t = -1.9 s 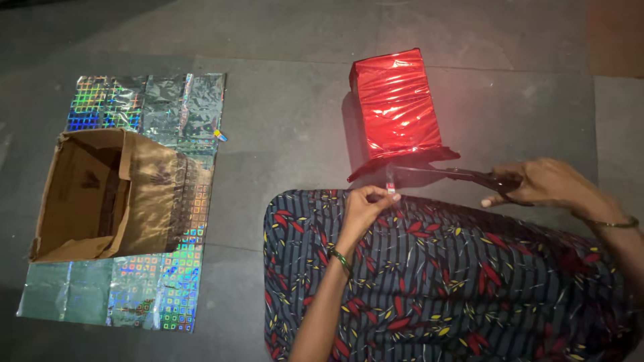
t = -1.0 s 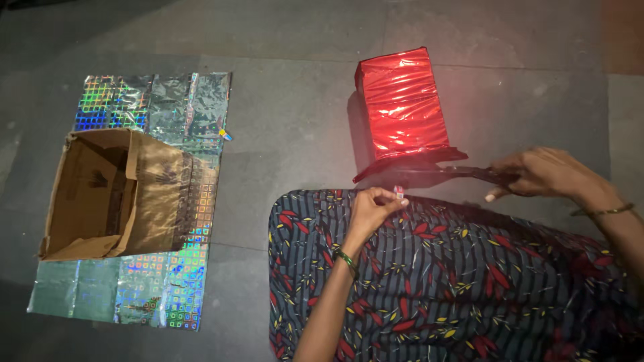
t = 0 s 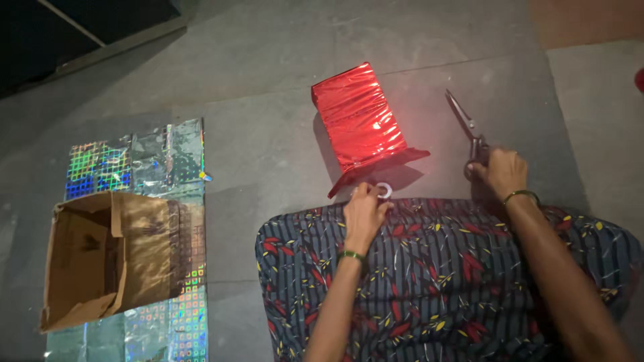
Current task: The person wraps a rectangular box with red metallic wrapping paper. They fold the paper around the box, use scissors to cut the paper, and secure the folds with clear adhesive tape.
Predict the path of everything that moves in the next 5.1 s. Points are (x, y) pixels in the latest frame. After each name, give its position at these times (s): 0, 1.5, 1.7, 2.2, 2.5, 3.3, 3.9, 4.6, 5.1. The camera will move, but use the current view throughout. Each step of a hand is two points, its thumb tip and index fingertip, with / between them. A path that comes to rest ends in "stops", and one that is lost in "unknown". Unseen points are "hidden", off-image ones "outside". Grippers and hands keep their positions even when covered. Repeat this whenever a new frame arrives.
box wrapped in red metallic paper: (361, 125) (364, 119) (380, 129) (405, 126) (409, 130) (403, 127) (413, 132) (430, 139) (432, 138)
black-handled scissors: (473, 136) (501, 161) stops
small roll of clear tape: (382, 190) (364, 201) stops
left hand: (389, 204)/(384, 192) (367, 189)/(348, 162) (374, 198)/(363, 171) (383, 209)/(386, 192) (357, 181)/(349, 166) (359, 122)/(364, 132) (375, 139)/(360, 105) (383, 151)/(379, 129) (389, 149)/(379, 119)
right hand: (471, 168)/(489, 156) (422, 155)/(409, 121) (437, 97)/(422, 85) (433, 55)/(426, 44) (440, 98)/(449, 75) (389, 145)/(393, 111) (408, 130)/(407, 102) (376, 136)/(370, 105) (399, 139)/(407, 112)

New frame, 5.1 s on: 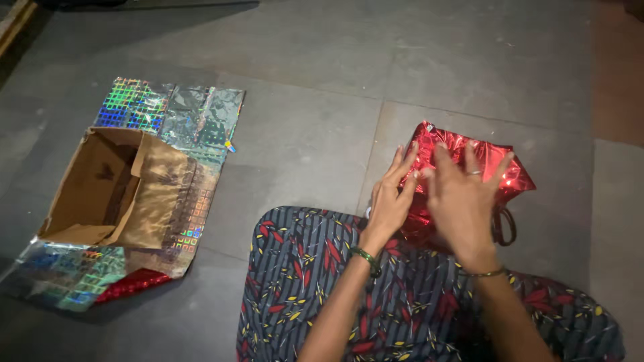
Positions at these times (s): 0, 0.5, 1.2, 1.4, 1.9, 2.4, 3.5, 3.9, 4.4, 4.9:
box wrapped in red metallic paper: (458, 179) (471, 192) (475, 192) (476, 192) (476, 193) (473, 192) (478, 191) (480, 189) (478, 183) (480, 174)
left hand: (414, 176)/(414, 144) (415, 175)/(407, 146) (434, 181)/(437, 166) (432, 178)/(435, 168) (432, 183)/(434, 171) (439, 171)/(432, 168) (442, 175)/(432, 171) (446, 170)/(438, 160) (436, 169)/(426, 164) (461, 197)/(463, 178)
right hand: (427, 170)/(442, 147) (442, 161)/(464, 144) (445, 200)/(467, 168) (448, 202)/(468, 171) (447, 202)/(465, 176) (459, 192)/(473, 177) (469, 184)/(484, 195) (468, 186)/(483, 198) (466, 186)/(500, 186) (466, 178)/(506, 170)

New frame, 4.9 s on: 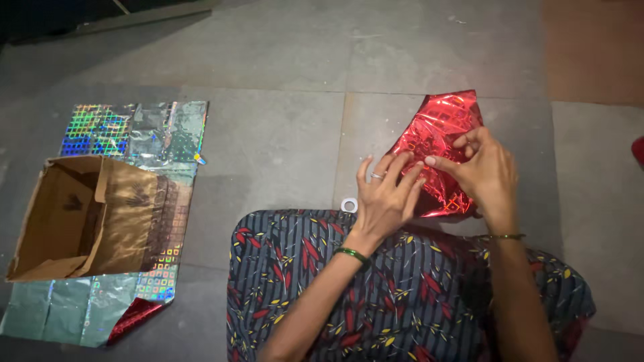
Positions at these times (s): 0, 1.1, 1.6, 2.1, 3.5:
box wrapped in red metallic paper: (438, 156) (445, 162) (440, 158) (438, 155) (456, 140)
small roll of clear tape: (349, 205) hidden hidden (506, 136) (477, 163)
left hand: (421, 180)/(420, 162) (425, 178)/(432, 161) (411, 167)/(426, 145) (407, 155)/(416, 134) (459, 176)/(463, 168)
right hand: (427, 161)/(464, 148) (357, 205)/(353, 194) (363, 230)/(360, 222) (532, 130)/(514, 131) (482, 168)/(491, 136)

